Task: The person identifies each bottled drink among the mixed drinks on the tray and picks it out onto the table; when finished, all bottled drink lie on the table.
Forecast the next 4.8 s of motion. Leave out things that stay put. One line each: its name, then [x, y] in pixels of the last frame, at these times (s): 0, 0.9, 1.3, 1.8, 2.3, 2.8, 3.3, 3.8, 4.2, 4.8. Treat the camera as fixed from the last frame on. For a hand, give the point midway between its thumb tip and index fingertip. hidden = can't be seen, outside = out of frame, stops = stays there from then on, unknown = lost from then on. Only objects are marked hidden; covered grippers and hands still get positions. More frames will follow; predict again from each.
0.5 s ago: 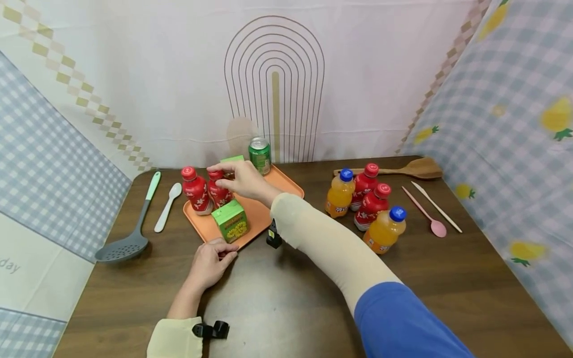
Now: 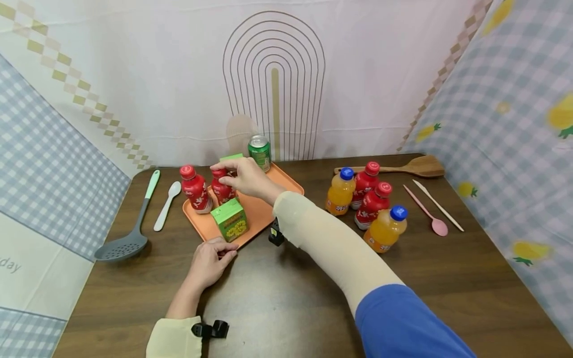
red drink bottle with red cap: [223, 187] [258, 190] [262, 189] [265, 190] [266, 189] [267, 191] [300, 202] [337, 215] [340, 216] [343, 217]
right hand: [218, 174] [253, 171] [257, 170] [260, 170] [263, 169] [267, 172] [304, 182] [345, 194] stops

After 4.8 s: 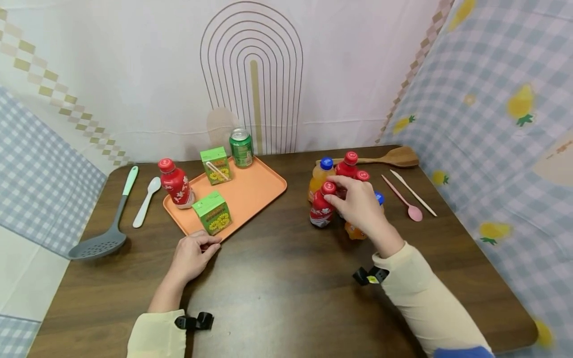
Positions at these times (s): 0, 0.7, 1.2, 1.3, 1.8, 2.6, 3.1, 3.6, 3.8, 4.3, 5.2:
right hand: [328, 187] [329, 189] [331, 187] [331, 186] [333, 187] [337, 184] [337, 179] [321, 175] [305, 176] [251, 184] [188, 170]

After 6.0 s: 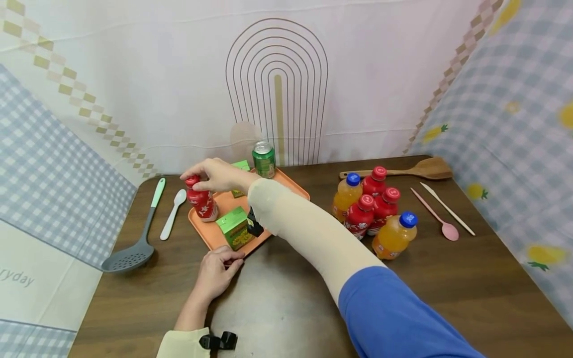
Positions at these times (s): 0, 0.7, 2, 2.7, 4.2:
red drink bottle with red cap: [201, 200] [216, 198] [260, 202] [264, 203] [268, 203]
right hand: [190, 184] [206, 183] [256, 181] [259, 183] [265, 184]

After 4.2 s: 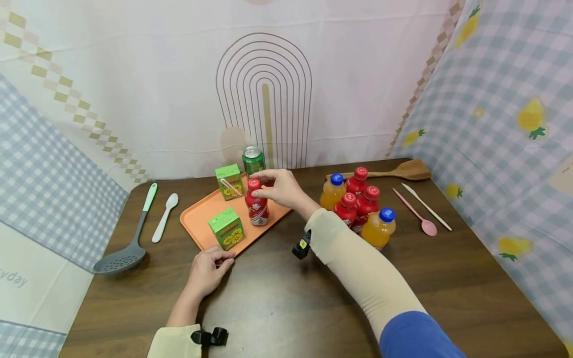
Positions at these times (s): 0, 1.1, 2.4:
red drink bottle with red cap: [257, 203] [308, 233] [352, 242]
right hand: [254, 185] [311, 211] [358, 226]

